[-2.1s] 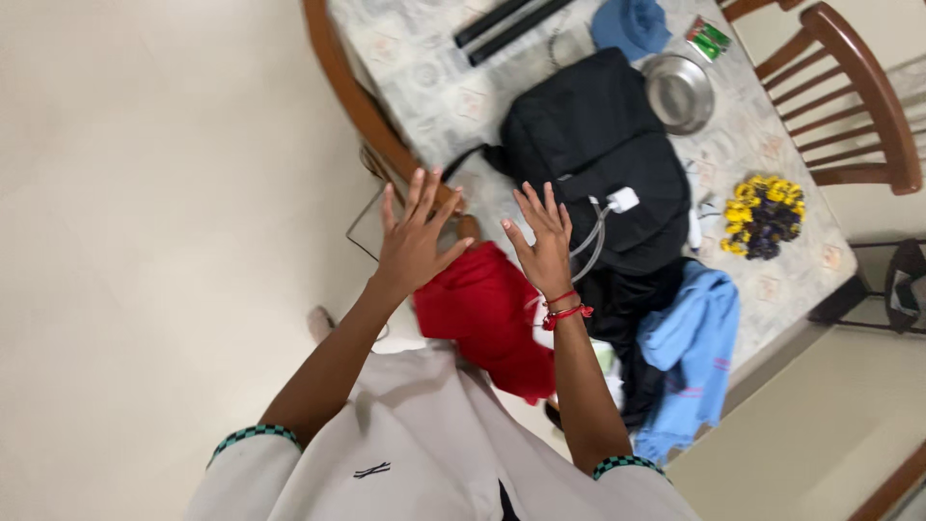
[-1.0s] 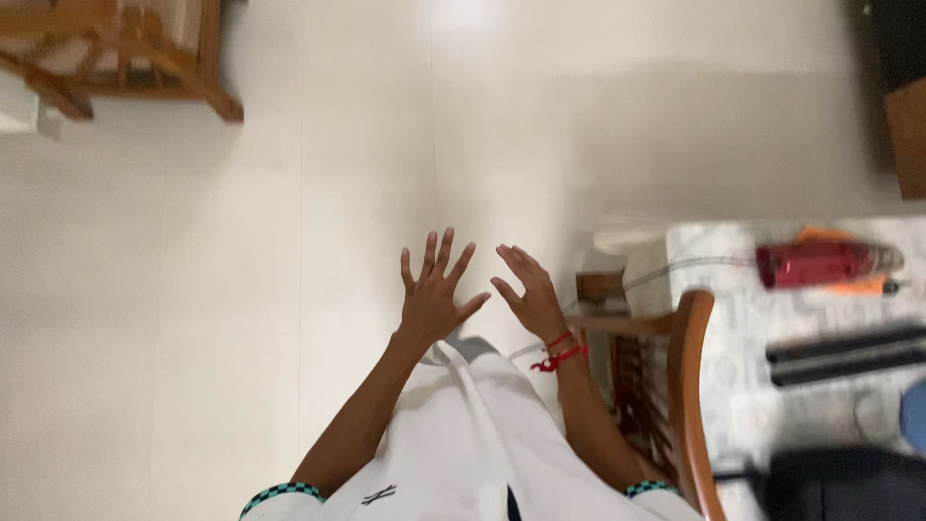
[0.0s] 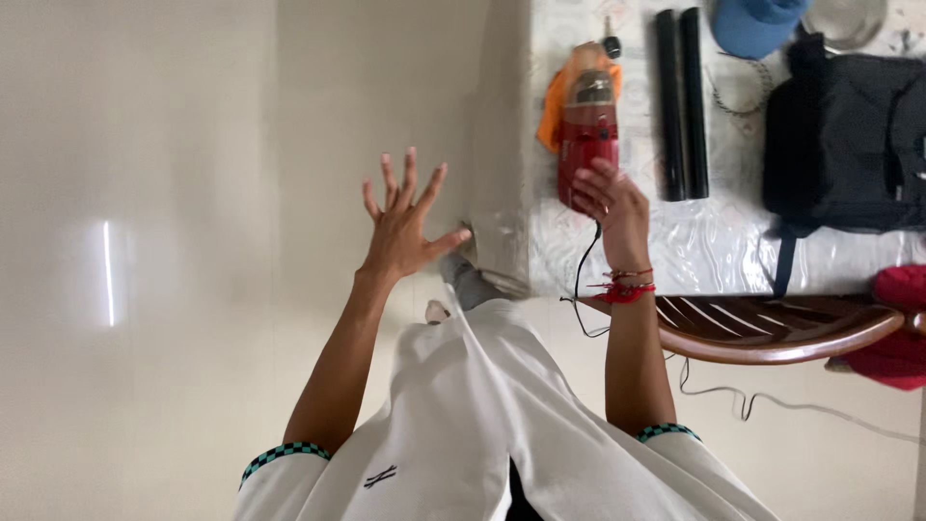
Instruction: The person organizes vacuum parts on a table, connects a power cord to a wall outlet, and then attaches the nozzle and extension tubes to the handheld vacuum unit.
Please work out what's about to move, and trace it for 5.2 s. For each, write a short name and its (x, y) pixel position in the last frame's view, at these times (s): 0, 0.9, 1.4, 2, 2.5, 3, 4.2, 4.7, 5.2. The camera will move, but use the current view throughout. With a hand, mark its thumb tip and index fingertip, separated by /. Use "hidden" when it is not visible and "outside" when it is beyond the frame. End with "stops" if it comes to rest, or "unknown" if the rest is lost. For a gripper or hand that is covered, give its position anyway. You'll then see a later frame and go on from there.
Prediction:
red handheld vacuum cleaner: (589, 133) (589, 119) (532, 163) (506, 214) (516, 204) (513, 220) (605, 216) (604, 233) (604, 233)
left hand: (469, 241)/(443, 169) (514, 103)/(556, 46) (505, 115)/(560, 78) (487, 165)/(540, 115) (460, 162)/(497, 105) (491, 180)/(540, 134) (554, 148)/(592, 109) (599, 185)/(634, 141) (617, 194)/(657, 149)
right hand: (618, 173)/(595, 164) (607, 116)/(584, 131) (546, 161)/(525, 164) (510, 205)/(497, 206) (536, 187)/(515, 205) (538, 222)/(508, 231) (630, 199)/(605, 234) (745, 191)/(715, 185) outside

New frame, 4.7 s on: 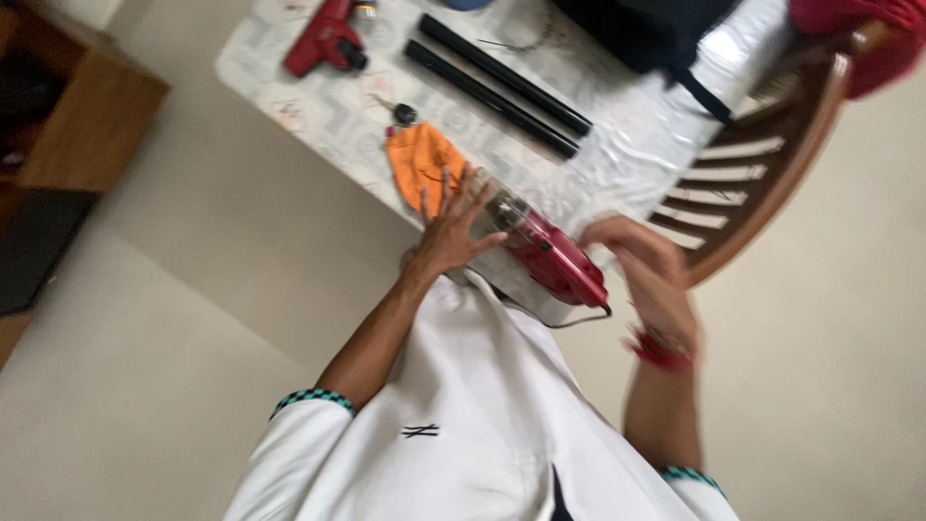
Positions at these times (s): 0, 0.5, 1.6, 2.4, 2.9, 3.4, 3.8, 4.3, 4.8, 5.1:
black extension tube: (491, 98) (491, 98) (491, 98) (491, 98) (482, 104) (392, 68) (294, 122) (340, 142) (354, 133) (362, 136)
orange cloth: (427, 164) (427, 164) (427, 164) (427, 164) (427, 164) (426, 172) (466, 144) (539, 133) stops
left hand: (503, 239)/(489, 180) (521, 230)/(510, 170) (517, 223)/(509, 160) (471, 145)/(485, 81) (467, 103)/(496, 101) (375, 80)/(402, 62) (292, 136)/(306, 115) (325, 148)/(356, 141) (343, 140)/(372, 138) (385, 171)/(403, 152)
right hand: (603, 252)/(579, 242) (803, 476)/(708, 380) outside/(913, 289) (482, 182)/(520, 159) (476, 233)/(494, 191) (446, 205)/(450, 170) (468, 157)/(472, 151) (463, 206)/(478, 182) (438, 207)/(448, 197) (448, 210)/(473, 181)

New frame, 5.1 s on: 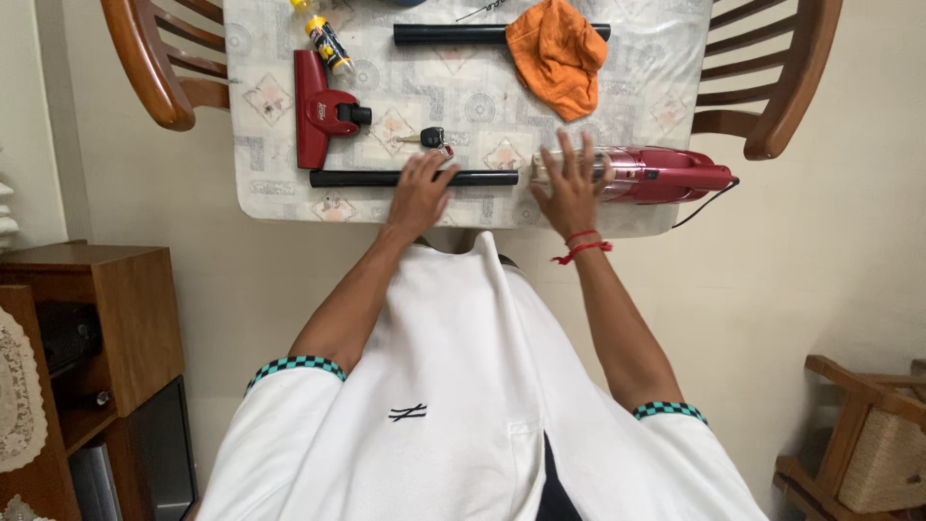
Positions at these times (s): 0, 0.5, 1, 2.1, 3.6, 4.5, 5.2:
red handheld vacuum cleaner: (631, 175) (641, 176) (649, 181) (644, 179) (647, 186) (649, 180) (663, 175)
black extension tube: (414, 178) (418, 179) (436, 184) (434, 195) stops
left hand: (448, 194)/(456, 167) (501, 194)/(511, 169) (522, 203)/(528, 178) (509, 202)/(502, 181) (518, 208)/(479, 195) (511, 200)/(476, 190) (521, 205)/(488, 192)
right hand: (527, 190)/(540, 150) (568, 209)/(569, 163) (572, 214)/(577, 170) (568, 213)/(571, 172) (570, 216)/(577, 181) (560, 206)/(574, 167) (577, 173)/(592, 157)

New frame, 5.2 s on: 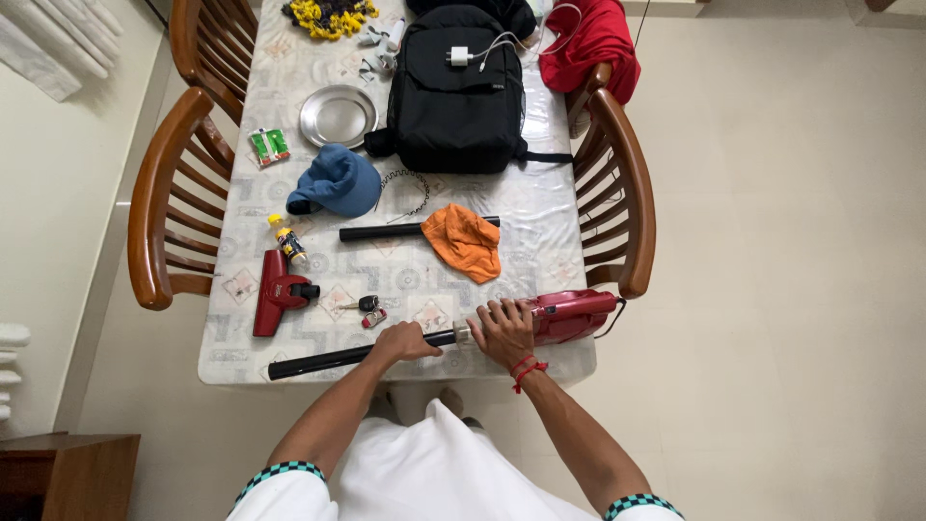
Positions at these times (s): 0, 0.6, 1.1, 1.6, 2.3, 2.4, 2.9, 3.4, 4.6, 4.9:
red handheld vacuum cleaner: (540, 318) (538, 316) (536, 312) (535, 307) (538, 312) (536, 313) (532, 309) (534, 313) (513, 310) (503, 311)
black extension tube: (363, 355) (366, 362) (362, 345) (366, 321) (370, 343) (372, 348) (373, 344) (371, 337) stops
left hand: (440, 357)/(414, 349) (442, 359)/(419, 351) (456, 351)/(420, 343) (446, 332)/(427, 314) (454, 341)/(431, 328) (456, 345)/(433, 334) (458, 343)/(431, 333) (441, 340)/(425, 323) (381, 337)/(362, 349) (380, 338)/(362, 350)
right hand: (471, 322)/(482, 309) (475, 319)/(480, 310) (478, 310)/(486, 302) (491, 297)/(492, 290) (493, 301)/(494, 297) (492, 302)/(493, 299) (493, 302)/(493, 299) (494, 296)/(496, 297) (490, 294)/(491, 295) (479, 301)/(484, 292)

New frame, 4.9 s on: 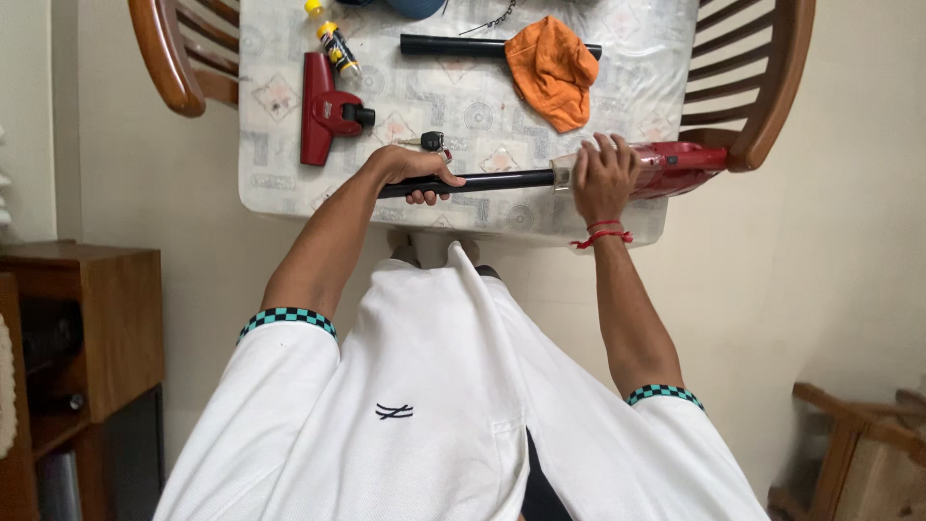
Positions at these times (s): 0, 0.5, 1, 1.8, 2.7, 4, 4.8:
red handheld vacuum cleaner: (642, 169) (638, 169) (625, 168) (597, 170) stops
black extension tube: (453, 182) (448, 182) (433, 181) (400, 167) stops
black extension tube: (499, 48) (499, 48) (499, 48) (499, 48) (488, 44) (257, 199) (380, 160)
left hand: (465, 184)/(443, 194) (449, 174)/(442, 204) (384, 198)/(385, 188) (375, 182)/(369, 151) (341, 186)/(301, 156) (222, 232)/(203, 211) (329, 179)/(314, 158)
right hand: (580, 153)/(585, 143) (484, 195)/(493, 167) (474, 193)/(475, 170) (447, 174)/(455, 150) (477, 57)/(470, 32) (306, 192)/(298, 163) (356, 175)/(344, 145)

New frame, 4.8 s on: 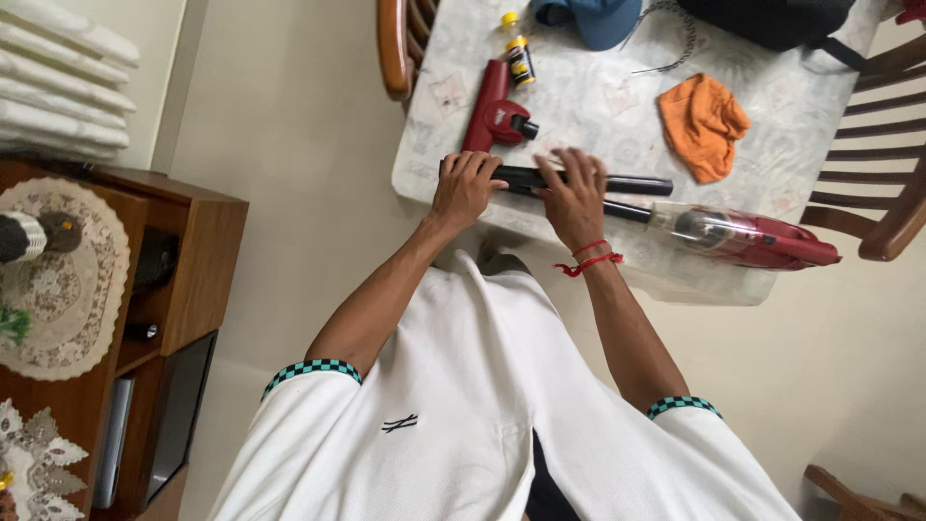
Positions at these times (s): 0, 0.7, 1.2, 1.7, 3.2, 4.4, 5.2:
black extension tube: (556, 178) (724, 66) (692, 81) (652, 80) (642, 81) (634, 143) (623, 154)
red vacuum floor nozzle: (495, 113) (495, 109) (491, 109) (488, 100) stops
left hand: (505, 185)/(498, 162) (545, 143)/(545, 112) (535, 134)/(536, 109) (506, 131)/(513, 94) (572, 130)/(571, 105) (521, 142)/(527, 113) (514, 147)/(524, 105)
right hand: (536, 188)/(540, 159) (672, 78)/(670, 66) (648, 86)/(649, 71) (599, 90)/(606, 76) (629, 95)/(618, 73) (570, 141)/(582, 130) (564, 143)/(577, 137)

